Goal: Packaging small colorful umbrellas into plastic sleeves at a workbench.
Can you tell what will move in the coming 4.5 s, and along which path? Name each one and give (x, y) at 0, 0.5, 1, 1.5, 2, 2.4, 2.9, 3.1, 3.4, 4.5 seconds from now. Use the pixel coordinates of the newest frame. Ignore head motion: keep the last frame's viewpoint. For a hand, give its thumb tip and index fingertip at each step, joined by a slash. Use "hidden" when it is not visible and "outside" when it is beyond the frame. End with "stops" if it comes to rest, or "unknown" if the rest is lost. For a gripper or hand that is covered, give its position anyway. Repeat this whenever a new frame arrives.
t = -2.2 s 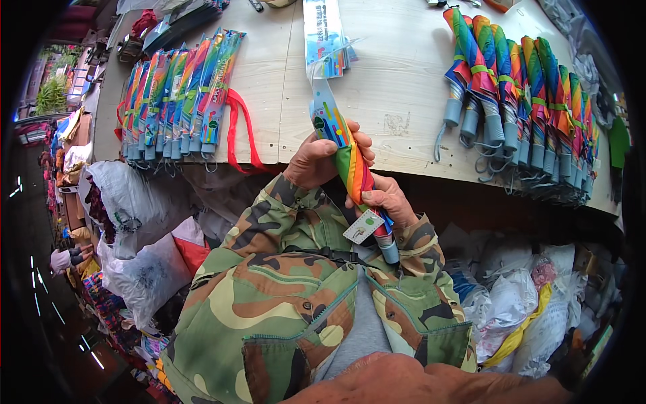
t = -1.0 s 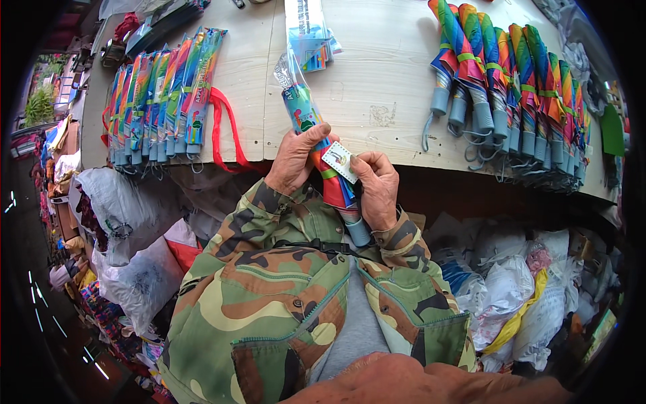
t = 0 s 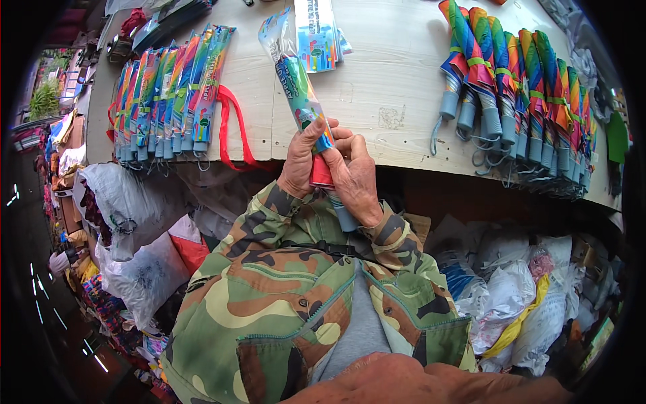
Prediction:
folded rainbow umbrella: (317, 143) (275, 108) (175, 86) (136, 101) (146, 99) (137, 96) (137, 96) hidden hidden hidden
printed clear plastic sleeve: (293, 79) (265, 96) (173, 79) (137, 95) (147, 92) (138, 89) (138, 89) hidden hidden hidden
folded rainbow umbrella: (555, 94) (555, 94) (555, 94) (555, 94) (559, 97) (550, 94) (345, 109) (389, 127) (394, 150) (359, 153)
left hand: (312, 119)/(333, 125) (328, 133)/(337, 131) (197, 113)/(190, 121) (146, 132)/(129, 155) (148, 134)/(130, 152) (219, 113)/(197, 100) (365, 138)/(364, 130) (369, 170)/(363, 145) (372, 192)/(375, 175) (333, 82)/(320, 88)
right hand: (323, 151)/(335, 147) (313, 175)/(343, 131) (375, 159)/(394, 139) (504, 127)/(519, 128) (558, 134)/(573, 134) (528, 125)/(546, 123) (380, 149)/(379, 137) (407, 82)/(403, 66) (435, 88)/(412, 63) (349, 167)/(360, 156)

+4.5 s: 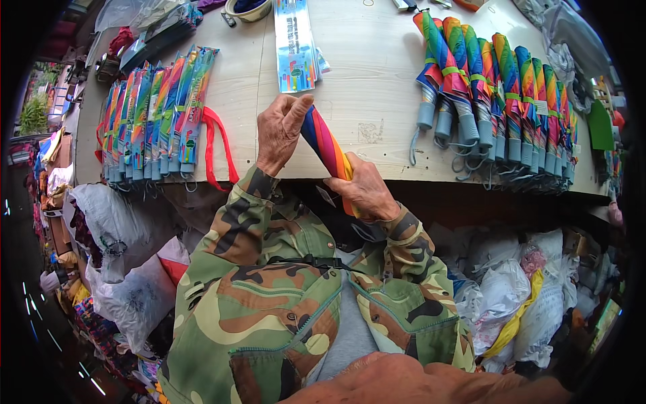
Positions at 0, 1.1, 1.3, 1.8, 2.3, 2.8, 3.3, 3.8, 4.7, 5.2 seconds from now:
folded rainbow umbrella: (340, 167) (353, 171) (360, 172) (369, 177) (375, 180) (381, 180) (369, 184) (345, 188) (321, 179) (324, 181)
printed clear plastic sleeve: (294, 35) (302, 75) (304, 74) (306, 81) (304, 83) (305, 85) (305, 84) (300, 83) (277, 103) (279, 106)
left hand: (313, 99)/(301, 106) (320, 135)/(317, 132) (321, 135)/(321, 131) (322, 140)/(319, 137) (322, 140)/(322, 141) (320, 141)/(325, 143) (323, 132)/(316, 136) (305, 130)/(331, 126) (301, 125)/(305, 128) (300, 127)/(310, 128)
right hand: (332, 181)/(342, 170) (352, 190)/(356, 156) (360, 191)/(368, 153) (370, 199)/(378, 160) (378, 202)/(381, 167) (391, 195)/(377, 169) (382, 198)/(371, 174) (352, 210)/(351, 177) (320, 206)/(329, 198) (346, 182)/(346, 185)

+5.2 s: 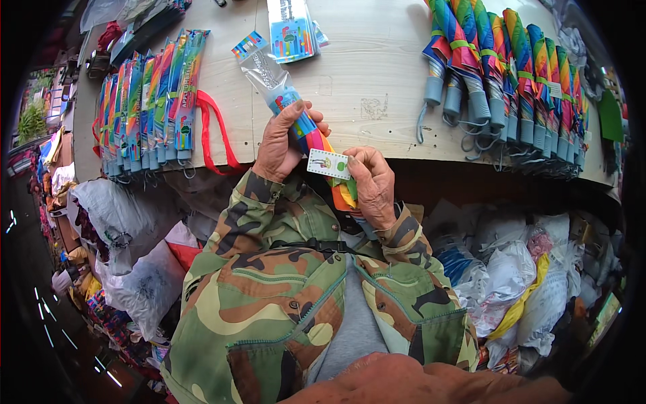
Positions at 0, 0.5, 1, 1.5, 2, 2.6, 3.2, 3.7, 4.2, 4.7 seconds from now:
folded rainbow umbrella: (325, 162) (333, 154) (312, 155) (313, 166) (288, 175) (137, 193) (47, 206) (143, 103) (158, 88) (125, 103)
printed clear plastic sleeve: (274, 85) (290, 95) (268, 98) (274, 109) (249, 111) (169, 111) (55, 175) (147, 94) (159, 81) (136, 94)
left hand: (298, 105)/(309, 105) (322, 142)/(313, 121) (282, 108)/(302, 108) (314, 131)/(309, 115) (289, 111)/(294, 103) (255, 93)/(269, 92) (286, 120)/(295, 124) (152, 124)/(139, 137) (152, 117)/(139, 117) (243, 122)/(233, 107)
right hand: (349, 161)/(350, 165) (343, 161)/(346, 148) (315, 174)/(333, 156) (308, 167)/(320, 149) (312, 167)/(319, 144) (309, 169)/(321, 141) (263, 161)/(286, 112) (408, 124)/(424, 114) (517, 104)/(531, 104) (525, 104)/(538, 100)

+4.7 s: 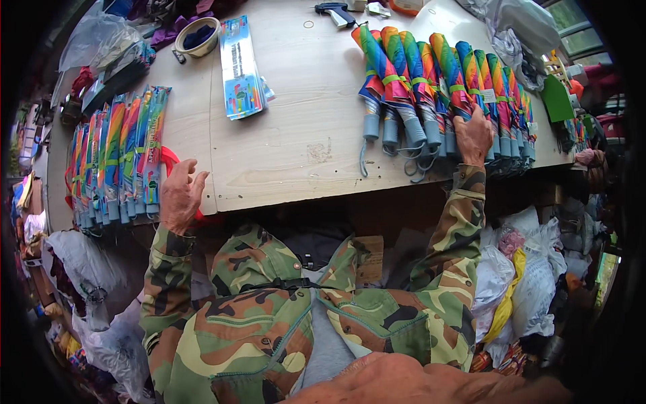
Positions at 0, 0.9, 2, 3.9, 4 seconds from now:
folded rainbow umbrella: (456, 88) (250, 210) (203, 264) (296, 183) (296, 183)
left hand: (203, 176)/(193, 162) (301, 187)/(283, 173) (273, 213)/(241, 163) (249, 129)/(245, 126) (250, 131)/(246, 127)
right hand: (461, 116)/(474, 108) (341, 126)/(329, 98) (267, 187)/(264, 176) (306, 203)/(308, 191) (307, 203)/(308, 190)

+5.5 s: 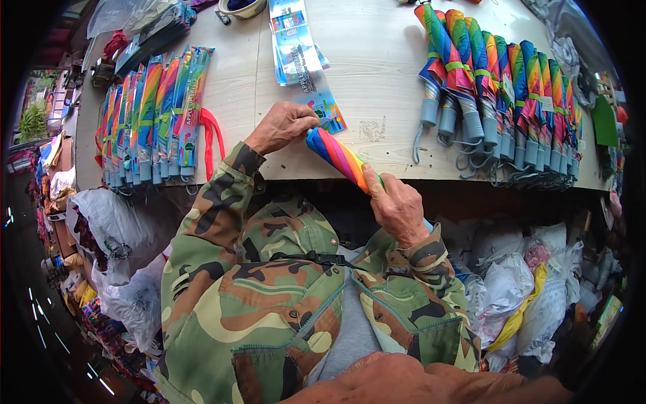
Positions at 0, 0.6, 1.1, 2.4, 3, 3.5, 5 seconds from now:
folded rainbow umbrella: (363, 177) (364, 176) (357, 178) (332, 168) (330, 172) (325, 170) (300, 174)
printed clear plastic sleeve: (301, 69) (300, 68) (298, 69) (301, 96) (298, 97) (298, 96) (258, 100)
left hand: (317, 120)/(316, 128) (316, 121)/(315, 130) (310, 116)/(296, 108) (331, 142)/(340, 134) (302, 195)/(315, 130) (311, 179)/(307, 135) (305, 152)/(294, 129)
right hand: (377, 193)/(367, 164) (378, 191)/(368, 164) (371, 194)/(364, 169) (338, 180)/(325, 175) (336, 159)/(316, 172) (328, 165)/(311, 170) (299, 189)/(318, 153)

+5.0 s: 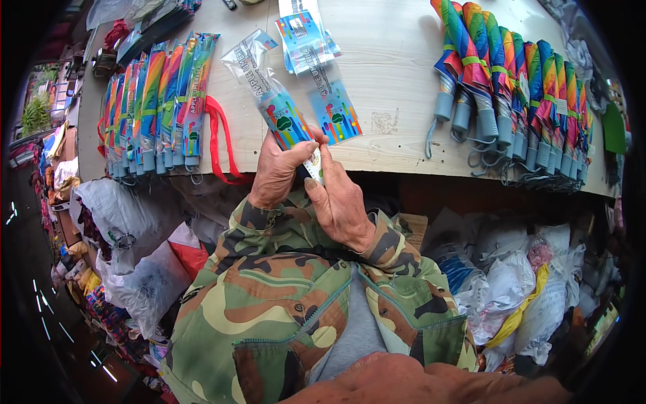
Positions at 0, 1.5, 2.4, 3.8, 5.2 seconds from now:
folded rainbow umbrella: (310, 167) (239, 102) (148, 106) (162, 94) (162, 94)
printed clear plastic sleeve: (266, 89) (235, 85) (149, 97) (163, 86) (163, 86)
folded rainbow umbrella: (473, 63) (473, 63) (473, 63) (482, 67) (393, 163)
left hand: (315, 143)/(304, 118) (274, 134)/(279, 138) (149, 136)/(138, 149) (201, 126)/(188, 117) (367, 201)/(372, 184)
right hand: (308, 181)/(328, 144) (298, 186)/(320, 142) (426, 144)/(438, 136) (474, 107)/(492, 97) (455, 100)/(432, 63)

